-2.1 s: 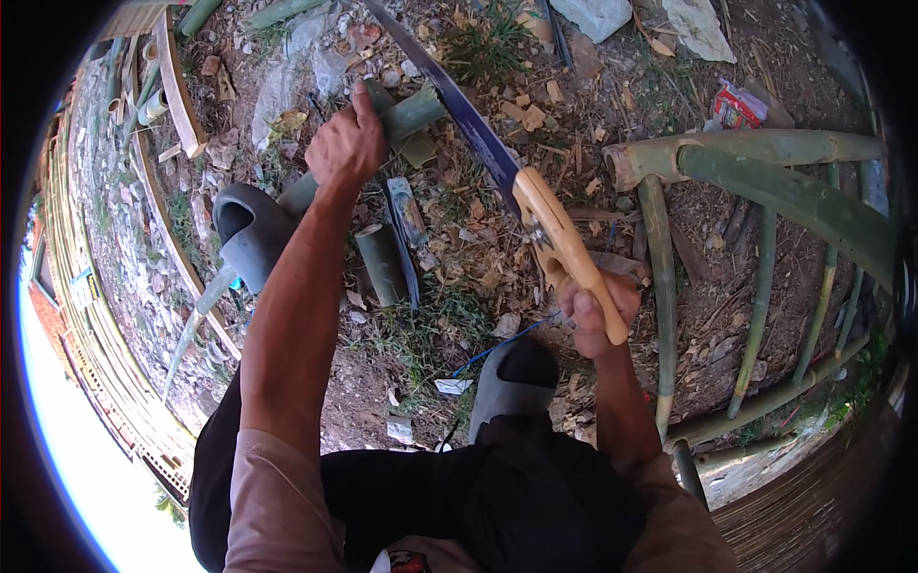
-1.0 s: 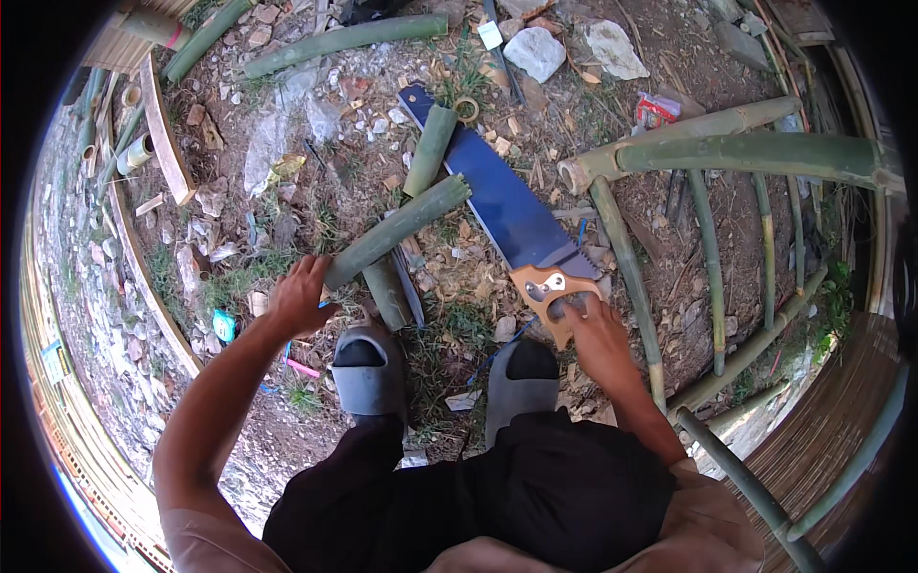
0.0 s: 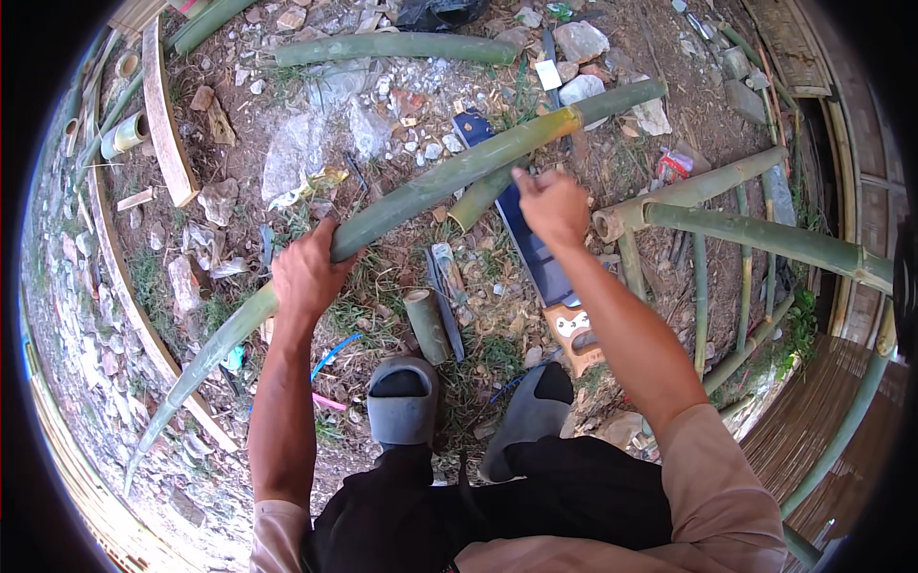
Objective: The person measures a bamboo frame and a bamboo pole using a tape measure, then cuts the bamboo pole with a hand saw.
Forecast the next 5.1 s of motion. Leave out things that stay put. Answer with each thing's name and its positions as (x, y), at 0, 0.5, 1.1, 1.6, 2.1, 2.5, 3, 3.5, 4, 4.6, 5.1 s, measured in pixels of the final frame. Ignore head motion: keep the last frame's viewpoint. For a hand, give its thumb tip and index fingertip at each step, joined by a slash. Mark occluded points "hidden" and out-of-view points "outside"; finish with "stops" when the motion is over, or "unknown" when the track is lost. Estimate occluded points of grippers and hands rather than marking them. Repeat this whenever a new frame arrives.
long green bamboo pole: (359, 232) (340, 247) (381, 215) (381, 215) (381, 215) (381, 215) (381, 215) (381, 215) (381, 215) (430, 210) (430, 207)
blue and pink tape measure: (232, 357) (232, 357) (232, 357) (238, 361) (249, 357) (336, 380) (379, 347) (364, 374) (312, 256) (429, 171) (431, 181)
short green bamboo offcut: (480, 198) (447, 180) (468, 189) stops
left hand: (351, 263)/(327, 247) (357, 266)/(332, 235) (264, 359)/(231, 360) (253, 348)/(221, 354) (267, 354)/(231, 344) (354, 374)/(312, 352) (398, 345)/(370, 316) (357, 332)/(359, 328) (343, 197)/(337, 233) (462, 136)/(440, 168) (461, 142)/(441, 175)
right hand: (511, 172)/(536, 179) (452, 207)/(483, 190) (492, 265)/(512, 232) (434, 310)/(440, 266) (414, 338)/(409, 289) (372, 396)/(356, 357) (397, 339)/(406, 326) (638, 148)/(640, 123) (444, 187)/(434, 148) (446, 222)/(437, 189) (443, 221)/(434, 187)

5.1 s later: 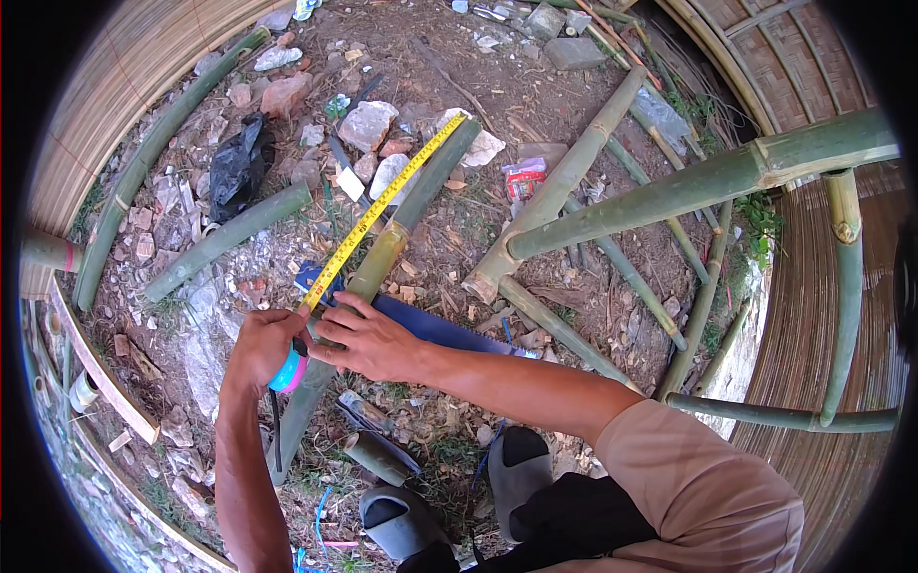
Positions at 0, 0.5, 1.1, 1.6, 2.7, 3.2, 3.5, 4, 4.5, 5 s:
long green bamboo pole: (330, 355) (330, 355) (311, 406) (301, 451) (315, 443) (312, 444) (308, 432) (309, 437) (309, 413) (271, 401)
blue and pink tape measure: (288, 370) (292, 373) (268, 510) (276, 562) (283, 564) (288, 554) (289, 564) (297, 570) outside outside
short green bamboo offcut: (318, 320) (318, 320) (318, 320) (318, 320) (318, 320) (318, 320) (318, 320) (318, 320) (318, 320) (349, 334)
left hand: (304, 309)/(307, 343) (307, 311)/(307, 344) (268, 460)/(278, 479) (259, 522)/(265, 523) (264, 525)/(267, 525) (280, 509)/(281, 513) (271, 521)/(284, 530) (283, 475)/(268, 473) (315, 426)/(306, 420) (269, 420)/(270, 415)
right hand: (338, 370)/(313, 349) (340, 368)/(311, 347) (355, 351)/(327, 334) (371, 346)/(349, 334) (328, 421)/(311, 391) (324, 417)/(270, 341) (318, 424)/(276, 337) (326, 426)/(296, 332) (328, 417)/(306, 330) (357, 363)/(364, 328)

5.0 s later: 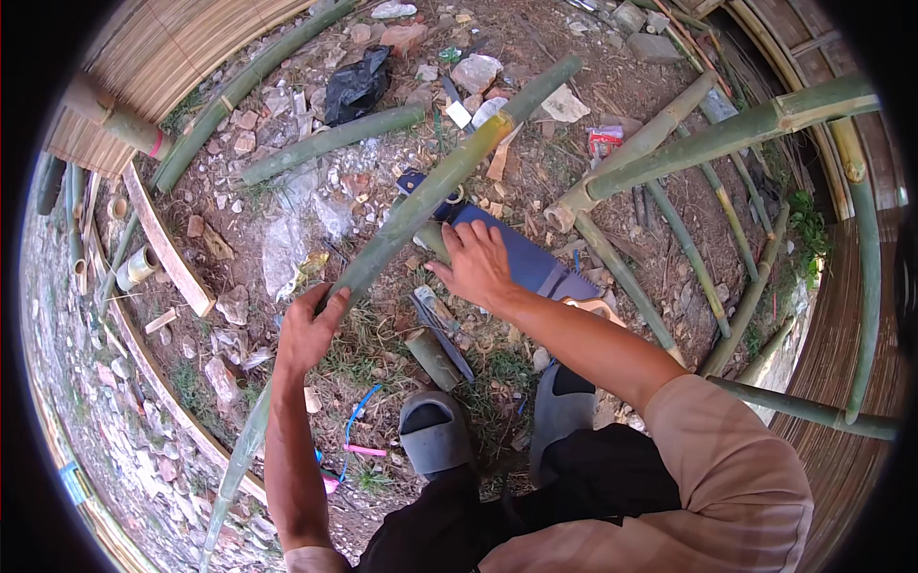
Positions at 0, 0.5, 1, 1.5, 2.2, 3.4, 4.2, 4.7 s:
hand saw with wooden handle: (524, 262) (524, 262) (501, 261) (585, 297) (506, 290) (589, 249) (557, 257) (525, 259)
long green bamboo pole: (341, 292) (377, 237) (386, 231) (376, 237) (371, 239) (405, 224) (367, 206) (356, 210)
short green bamboo offcut: (435, 241) (405, 278) (418, 266) stops
left hand: (344, 294)/(340, 298) (401, 226)/(387, 233) (398, 216)/(387, 226) (398, 208)/(395, 224) (397, 209)/(392, 223) (421, 220)/(398, 207) (388, 202)/(371, 201) (380, 192)/(369, 200)
right hand: (437, 268)/(450, 237) (433, 311)/(439, 279) (580, 355)/(570, 342) (697, 394)/(690, 392) (598, 391)/(598, 382) (696, 374)/(668, 374) (600, 396)/(614, 385) (550, 268)/(557, 243)

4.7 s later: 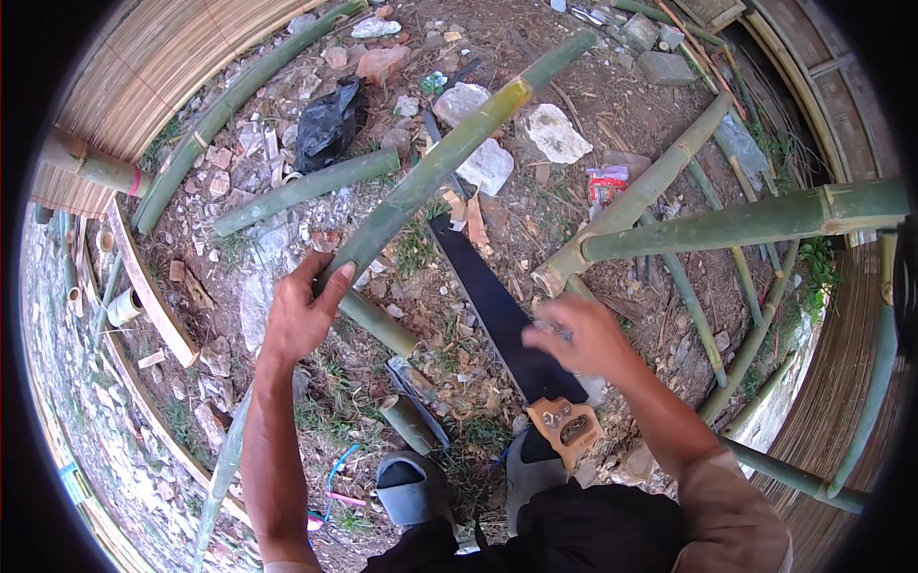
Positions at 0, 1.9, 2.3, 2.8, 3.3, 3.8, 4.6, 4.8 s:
hand saw with wooden handle: (509, 329) (603, 392) (596, 351) (508, 386) (491, 356) (511, 316) (480, 349) (488, 353)
long green bamboo pole: (323, 284) (377, 275) (385, 295) (396, 290) stops
left hand: (346, 266)/(339, 268) (390, 275)/(373, 268) (411, 280)/(393, 275) (413, 283)/(393, 274) (404, 289)/(385, 278) (409, 283)/(387, 270) (397, 287)/(391, 282) (397, 284)/(389, 285)
right hand: (535, 343)/(547, 310) (621, 500)/(628, 483) (624, 492)/(619, 479) (560, 493)/(563, 484) (548, 461)/(548, 449) (590, 433)/(574, 420) (550, 435)/(549, 427) (561, 442)/(560, 434)

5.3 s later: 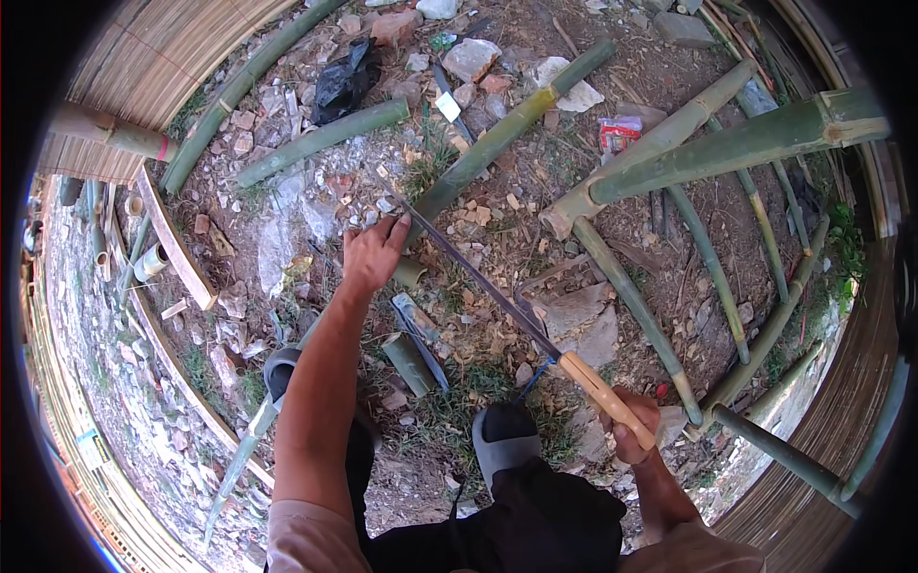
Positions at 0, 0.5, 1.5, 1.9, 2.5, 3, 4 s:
hand saw with wooden handle: (516, 315) (503, 329) (511, 335) (477, 319) (465, 308) (475, 318) (495, 323)
long green bamboo pole: (399, 229) (400, 230) (360, 247) (372, 236) (369, 236) (373, 225) (385, 237)
left hand: (402, 223)/(397, 228) (404, 234)/(388, 223) (406, 245)/(385, 235) (384, 226)/(373, 236) (375, 218)/(379, 240) (375, 220)/(366, 220) (391, 222)/(387, 233)
right hand: (617, 432)/(604, 420) (584, 447)/(592, 439) (573, 424)/(573, 419) (560, 430)/(566, 420) (548, 429)/(554, 422) (544, 424)/(553, 420) (566, 431)/(569, 419)

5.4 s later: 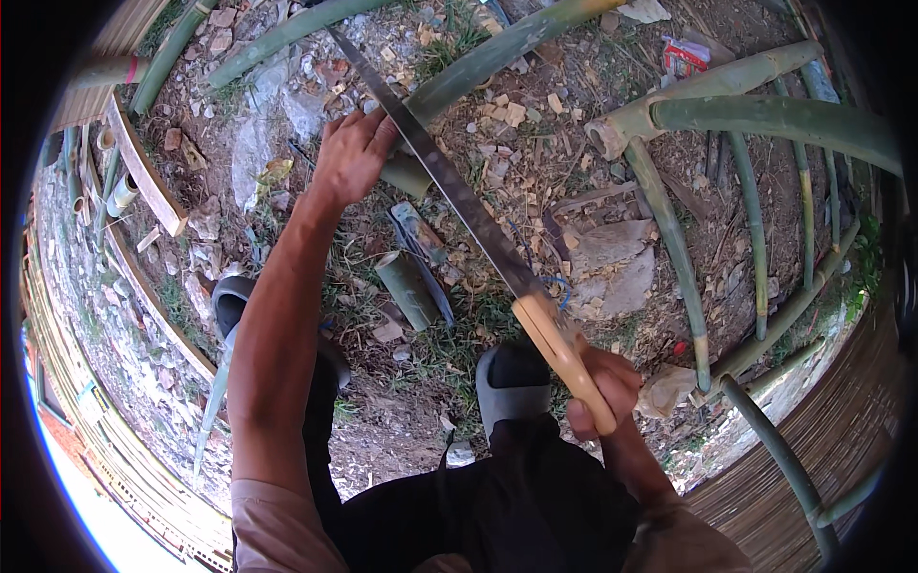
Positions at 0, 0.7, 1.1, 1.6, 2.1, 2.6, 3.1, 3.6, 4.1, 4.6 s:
hand saw with wooden handle: (485, 233) (497, 243) (489, 245) (468, 213) (454, 212) (490, 247) (466, 227) (470, 216) (465, 221) (455, 228)
long green bamboo pole: (380, 136) (378, 138) (374, 141) (379, 136) (376, 141) (378, 145) (374, 149) (378, 149) (386, 155) (368, 144)
left hand: (385, 137)/(394, 122) (405, 155)/(395, 132) (394, 157)/(385, 134) (397, 152)/(386, 132) (398, 153)/(387, 137) (396, 160)/(383, 142) (392, 154)/(380, 135) (400, 162)/(386, 140) (407, 161)/(396, 137) (394, 151)/(383, 134)
right hand: (564, 398)/(575, 379) (577, 407)/(590, 393) (569, 407)/(582, 394) (538, 377)/(552, 362) (539, 378)/(555, 365) (555, 404)/(572, 390) (531, 392)/(552, 379) (526, 377)/(542, 373) (524, 393)/(539, 384) (539, 386)/(560, 380)

